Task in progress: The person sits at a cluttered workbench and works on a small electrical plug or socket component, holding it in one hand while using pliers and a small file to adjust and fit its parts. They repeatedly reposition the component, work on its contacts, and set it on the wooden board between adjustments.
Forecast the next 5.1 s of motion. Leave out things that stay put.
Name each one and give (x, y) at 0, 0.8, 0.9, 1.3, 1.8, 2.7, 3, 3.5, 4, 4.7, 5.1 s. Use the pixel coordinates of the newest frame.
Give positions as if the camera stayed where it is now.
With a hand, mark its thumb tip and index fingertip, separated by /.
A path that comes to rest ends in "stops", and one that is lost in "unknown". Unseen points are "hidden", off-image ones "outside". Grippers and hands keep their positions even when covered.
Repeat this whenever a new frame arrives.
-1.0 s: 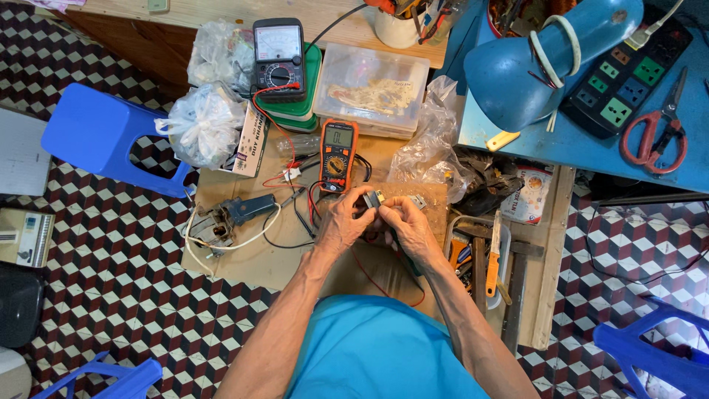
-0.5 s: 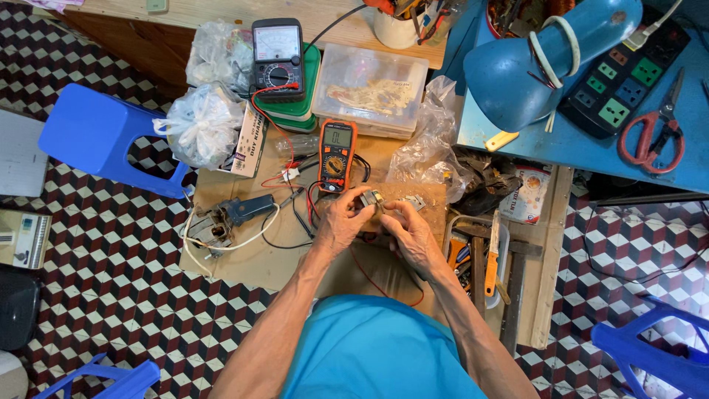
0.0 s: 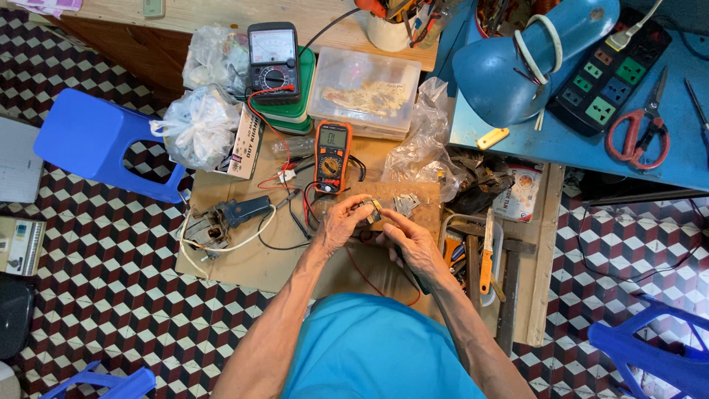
green-handled pliers: (405, 266) (425, 257) (418, 260) (397, 259) (396, 266) (394, 267) (395, 268) hidden hidden hidden hidden
left hand: (370, 206)/(372, 197) (371, 207)/(371, 192) (370, 208)/(370, 191) (371, 218)/(369, 197) (371, 222)/(370, 201) (373, 225)/(370, 204) (374, 225)/(371, 205) (371, 227)/(369, 206) (367, 229)/(365, 208) stops
right hand: (389, 226)/(382, 211) (420, 220)/(417, 205) (409, 223)/(404, 208) (388, 225)/(381, 209) (389, 232)/(382, 218) (386, 239)/(382, 221) (387, 239)/(383, 222) (383, 240)/(386, 230) (378, 245)/(385, 233) (375, 246)/(380, 241) (375, 244)/(378, 234)

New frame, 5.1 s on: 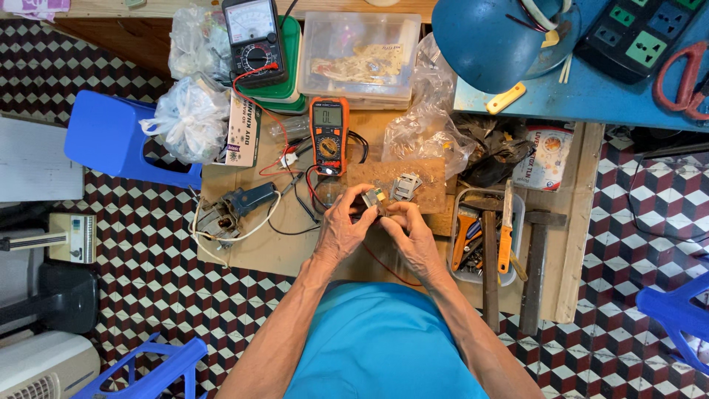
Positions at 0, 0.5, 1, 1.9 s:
small grey transformer with yellow coil: (373, 197) (376, 194) (378, 183) (378, 187)
green-handled pliers: hidden hidden (430, 235) (408, 233)
left hand: (375, 209)/(368, 187) (379, 203)/(371, 183) (371, 186)/(372, 170) (357, 178)/(383, 170)
right hand: (386, 221)/(390, 209) (395, 219)/(388, 201) (424, 195)/(420, 175) (398, 216)/(400, 183)

